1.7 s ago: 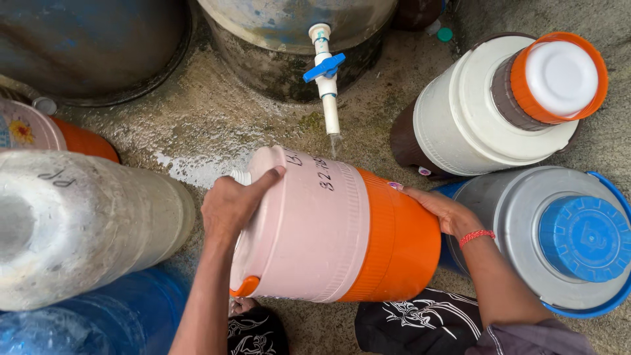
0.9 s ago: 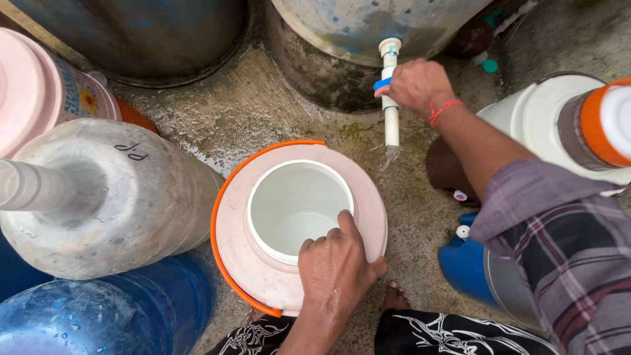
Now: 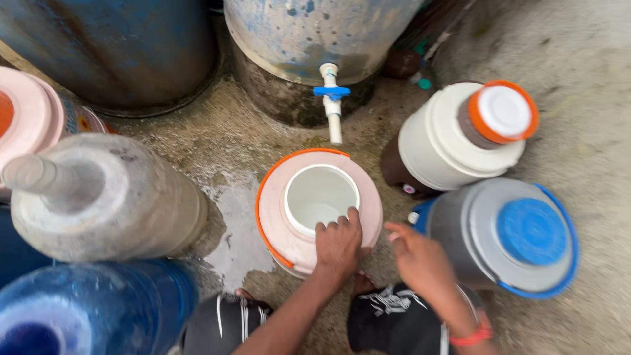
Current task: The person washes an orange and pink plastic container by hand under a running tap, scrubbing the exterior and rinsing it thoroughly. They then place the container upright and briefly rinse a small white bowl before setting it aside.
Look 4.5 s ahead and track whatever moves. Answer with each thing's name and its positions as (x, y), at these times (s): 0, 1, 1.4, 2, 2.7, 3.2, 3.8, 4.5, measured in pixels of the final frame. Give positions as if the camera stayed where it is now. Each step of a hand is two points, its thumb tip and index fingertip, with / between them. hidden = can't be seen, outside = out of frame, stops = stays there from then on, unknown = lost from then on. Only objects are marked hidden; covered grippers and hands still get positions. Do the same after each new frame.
pink and orange plastic water container: (318, 211) (327, 233) (327, 233) (327, 233) (330, 233) (348, 240) (332, 238) (331, 236)
orange bowl-shaped lid with white insert: (504, 111) (504, 111) (504, 111) (504, 111) (504, 111) (505, 108) (505, 105) (412, 130)
left hand: (370, 254)/(351, 218) (306, 294)/(302, 289) (333, 290)/(328, 283) (325, 284)/(320, 278) (337, 243)/(321, 221) (253, 298)/(243, 303) (350, 249)/(345, 241) (340, 218)/(332, 209)
right hand: (397, 241)/(391, 228) (326, 255)/(315, 231) (353, 276)/(355, 254) (342, 263)/(339, 252) (364, 131)/(370, 119) (314, 82)/(348, 77) (504, 103)/(523, 110) (406, 141)/(419, 139)

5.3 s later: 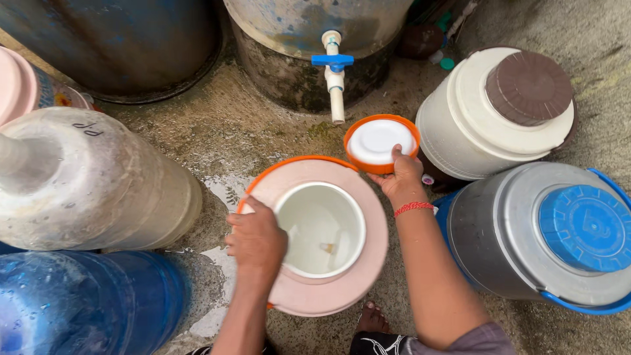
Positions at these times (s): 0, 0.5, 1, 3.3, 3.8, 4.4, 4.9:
pink and orange plastic water container: (312, 235) (278, 236) stops
orange bowl-shaped lid with white insert: (382, 143) (341, 153) (347, 152) (338, 163) stops
left hand: (268, 230)/(242, 197) (246, 181)/(233, 164) (346, 61)/(315, 56) unknown
right hand: (395, 148)/(398, 146) (356, 161)/(363, 153) (363, 165)/(372, 150) (358, 173)/(362, 158) stops

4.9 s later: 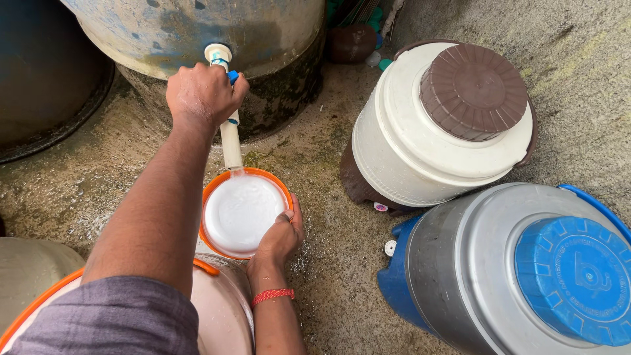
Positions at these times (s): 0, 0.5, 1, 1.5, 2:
orange bowl-shaped lid with white insert: (246, 213) (243, 216) (277, 221) (283, 245) (201, 300)
left hand: (241, 76)/(213, 94) (245, 83)/(209, 95) (253, 118)/(219, 89) (157, 320)/(190, 309) (125, 329)/(109, 295)
right hand: (289, 212)/(291, 191) (287, 213)/(288, 191) (315, 224)/(320, 203) (337, 234)/(330, 201) (274, 268)/(254, 266)

